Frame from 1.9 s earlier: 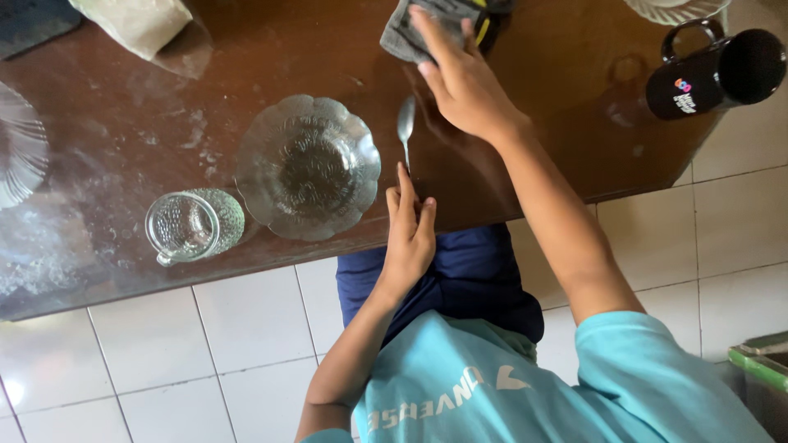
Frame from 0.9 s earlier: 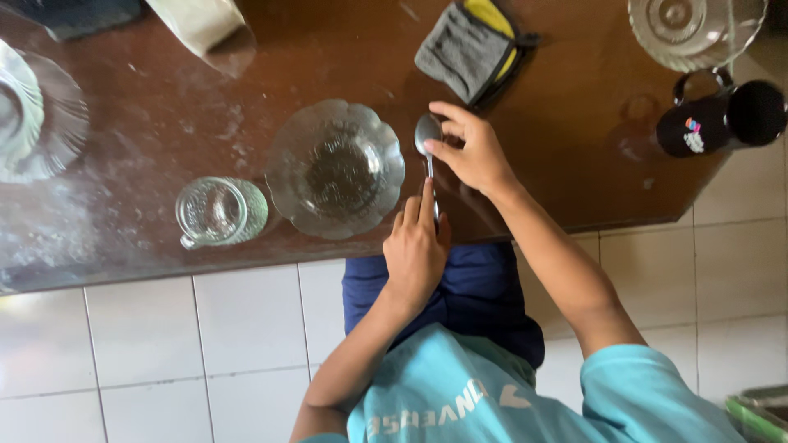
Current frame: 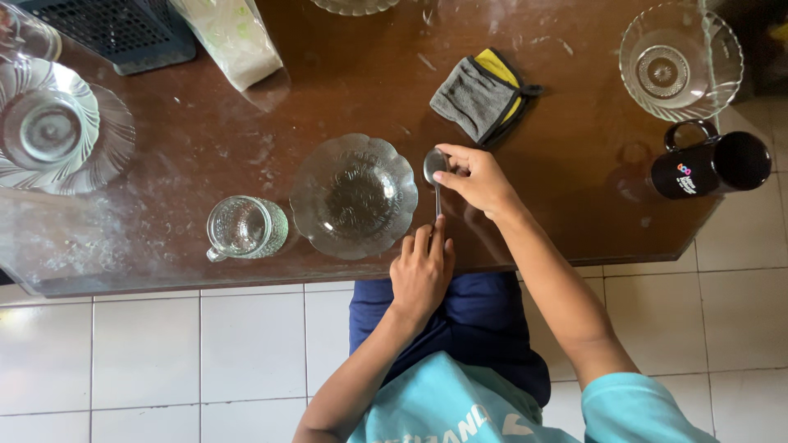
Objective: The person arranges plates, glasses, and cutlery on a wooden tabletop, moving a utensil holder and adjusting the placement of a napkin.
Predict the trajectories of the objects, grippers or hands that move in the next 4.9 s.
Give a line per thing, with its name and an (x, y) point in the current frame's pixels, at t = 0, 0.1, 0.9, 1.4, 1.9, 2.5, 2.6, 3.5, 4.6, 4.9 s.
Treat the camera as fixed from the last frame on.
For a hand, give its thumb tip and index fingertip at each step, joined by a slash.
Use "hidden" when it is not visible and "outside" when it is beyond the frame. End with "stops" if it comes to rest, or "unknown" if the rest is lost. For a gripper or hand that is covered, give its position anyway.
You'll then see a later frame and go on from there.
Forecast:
metal spoon: (438, 197) (437, 196) (440, 193) (441, 195) (429, 210) stops
metal spoon: hidden hidden hidden hidden hidden hidden hidden hidden outside (267, 33)
left hand: (448, 241)/(440, 215) (447, 240)/(439, 215) (448, 236)/(437, 212) (451, 247)/(433, 234) (323, 269)/(314, 254) outside outside (52, 52)/(15, 27) (103, 53)/(65, 32) (135, 105)/(123, 68)
right hand: (435, 176)/(436, 146) (435, 178)/(436, 149) (437, 174)/(444, 138) (422, 162)/(424, 130) (366, 184)/(357, 164) (184, 152)/(165, 137) (148, 117)/(139, 107) outside (44, 7)/outside (297, 31)/outside

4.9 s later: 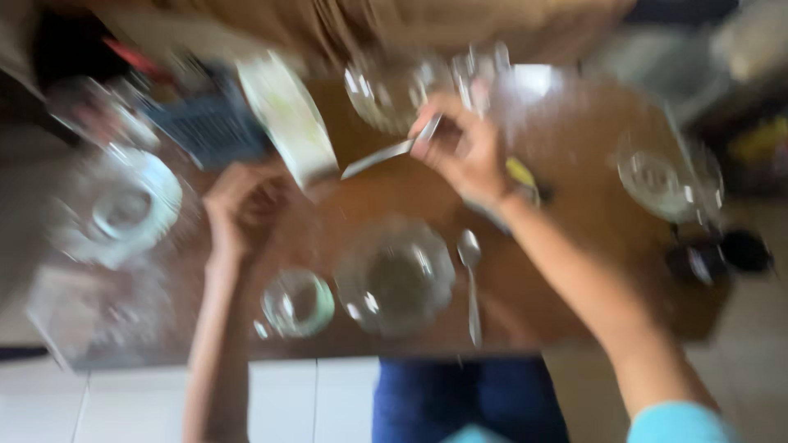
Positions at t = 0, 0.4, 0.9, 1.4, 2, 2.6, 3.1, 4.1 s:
metal spoon: (394, 150) (537, 229) (553, 253) (546, 247) (488, 230) (400, 175) (345, 139) (336, 114)
left hand: (277, 200)/(281, 174) (309, 307)/(304, 300) (503, 320)/(492, 286) (489, 285)/(489, 269) (430, 232)/(425, 215) (266, 192)/(265, 179) (319, 178)/(314, 155) (322, 176)/(306, 145)
right hand: (416, 149)/(422, 118) (556, 162)/(560, 164) (545, 194)/(531, 168) (548, 202)/(541, 191) (510, 265)/(495, 256) (416, 198)/(409, 194) (365, 157)/(361, 156) (358, 142)/(355, 138)

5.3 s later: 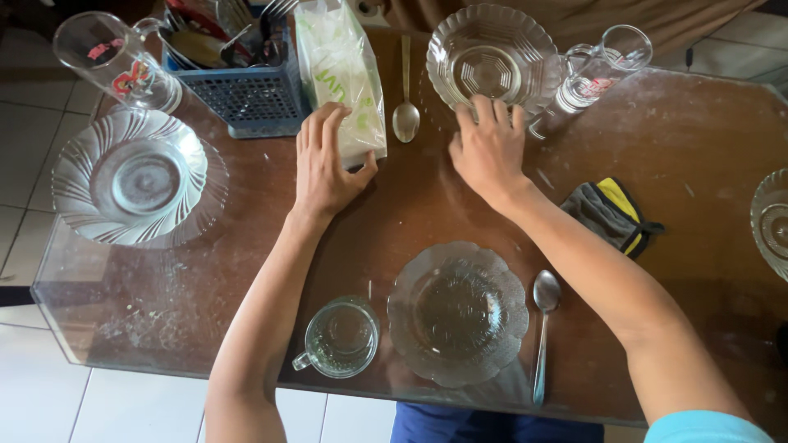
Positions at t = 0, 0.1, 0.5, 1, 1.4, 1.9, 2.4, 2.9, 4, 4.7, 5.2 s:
metal fork: hidden hidden hidden hidden hidden (243, 39) (262, 55) (434, 183) (380, 102) (382, 108) (387, 107)
white and green plastic napkin pack: (341, 76) (341, 76) (341, 75) (341, 73) (340, 80) (330, 89) (330, 89) (330, 89) (330, 89) (339, 83) (342, 85)
left hand: (368, 154)/(345, 107) (365, 154)/(343, 107) (354, 151)/(344, 128) (345, 150)/(332, 124) (323, 152)/(320, 121) (281, 139)/(245, 119) (289, 148)/(265, 138) (386, 179)/(379, 166) (392, 124)/(396, 136) (383, 159)/(368, 124) (390, 165)/(376, 134)
right hand: (461, 134)/(462, 105) (440, 139)/(436, 113) (372, 161)/(347, 120) (366, 154)/(344, 118) (365, 173)/(351, 142) (269, 65)/(247, 27) (304, 57)/(292, 40) (495, 214)/(496, 209) (423, 161)/(422, 151) (425, 186)/(424, 178) (414, 176)/(396, 144)

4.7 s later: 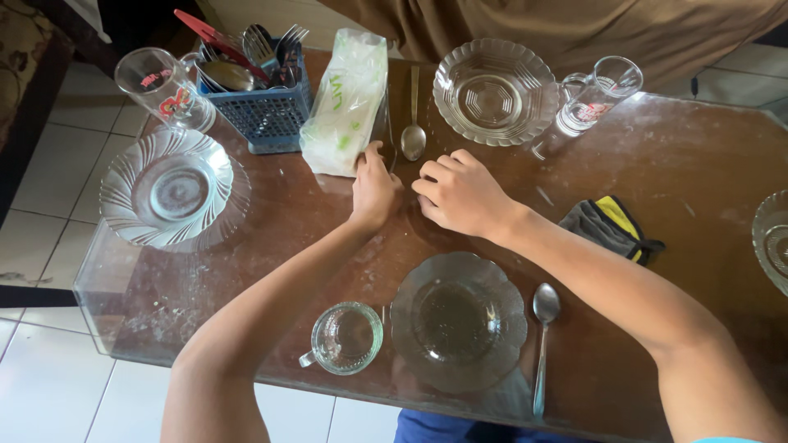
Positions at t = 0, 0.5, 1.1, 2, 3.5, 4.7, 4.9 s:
metal fork: (389, 127) (390, 126) (393, 122) (391, 113) (394, 110) stops
left hand: (389, 174)/(375, 141) (394, 180)/(380, 151) (388, 180)/(378, 178) (381, 167)/(370, 168) (384, 188)/(384, 165) (356, 170)/(307, 151) (356, 168)/(306, 151)
right hand: (424, 200)/(423, 192) (416, 190)/(398, 160) (408, 168)/(398, 162) (402, 163)/(383, 146) (413, 157)/(391, 133) (372, 164)/(360, 122) (374, 163)/(357, 123)

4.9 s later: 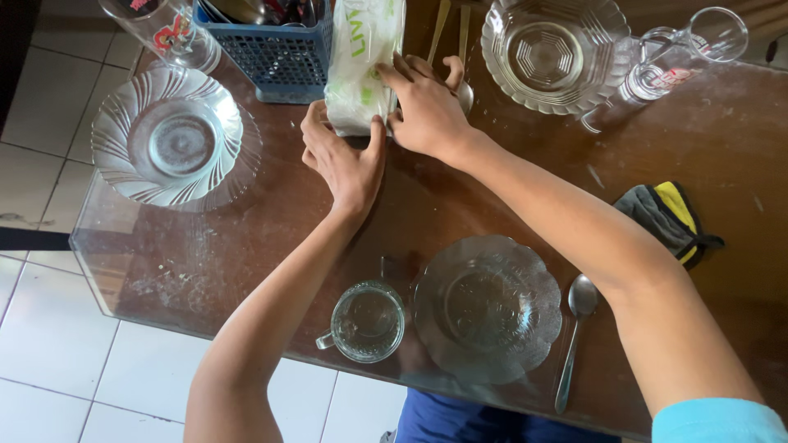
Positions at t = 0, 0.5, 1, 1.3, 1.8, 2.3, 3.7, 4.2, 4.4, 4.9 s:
metal fork: hidden hidden hidden hidden hidden hidden (559, 149) (693, 252) (703, 281) (691, 338)
white and green plastic napkin pack: (366, 55) (364, 59) (364, 53) (370, 46) (369, 52) (376, 98) stops
blue plastic utensil holder: (270, 48) (270, 48) (269, 25) (265, 13) (271, 31) (301, 72) stops
left hand: (380, 121)/(324, 100) (368, 114)/(316, 101) (365, 118)/(323, 105) (359, 111)/(321, 102) (356, 113)/(316, 107) (351, 134)/(297, 119) (345, 108)/(315, 103) (465, 231)/(457, 222) (533, 311)/(527, 304) (671, 411)/(649, 359)
right hand: (398, 116)/(381, 67) (302, 65)/outside (310, 24)/outside (279, 55)/outside (257, 44)/outside outside (569, 170)/(573, 129) (667, 241)/(665, 232) (707, 243)/(710, 239) (707, 311)/(698, 296)

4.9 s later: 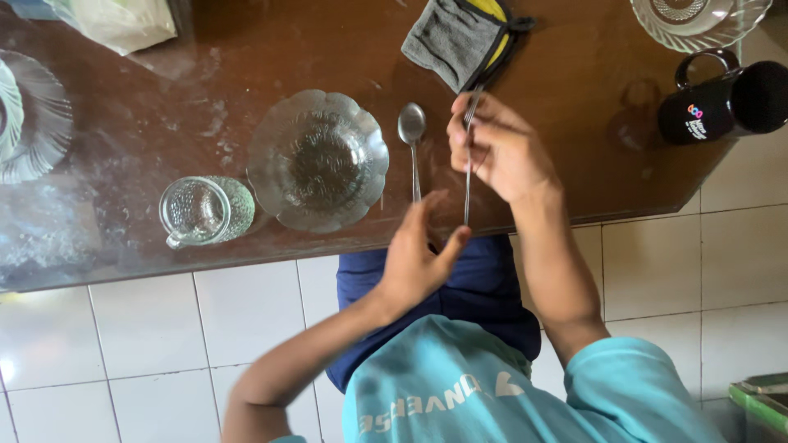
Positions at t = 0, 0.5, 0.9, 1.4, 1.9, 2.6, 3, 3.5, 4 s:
metal fork: (469, 158) (466, 173) (461, 173) (463, 169) (458, 165) (458, 165) (450, 168) (456, 170) (452, 183)
left hand: (466, 229)/(442, 190) (466, 226)/(469, 226) (470, 237)/(451, 244) (476, 237)/(453, 220) (474, 237)/(465, 205) (471, 234)/(470, 208) (469, 235)/(464, 213) (464, 237)/(461, 209) (428, 244)/(409, 250)
right hand: (476, 126)/(465, 113) (466, 141)/(452, 124) (455, 144)/(454, 127) (456, 141)/(458, 137) (452, 133)/(457, 155) (452, 134)/(460, 145) (452, 142)/(462, 138) (456, 146)/(457, 136) (451, 145)/(449, 138)

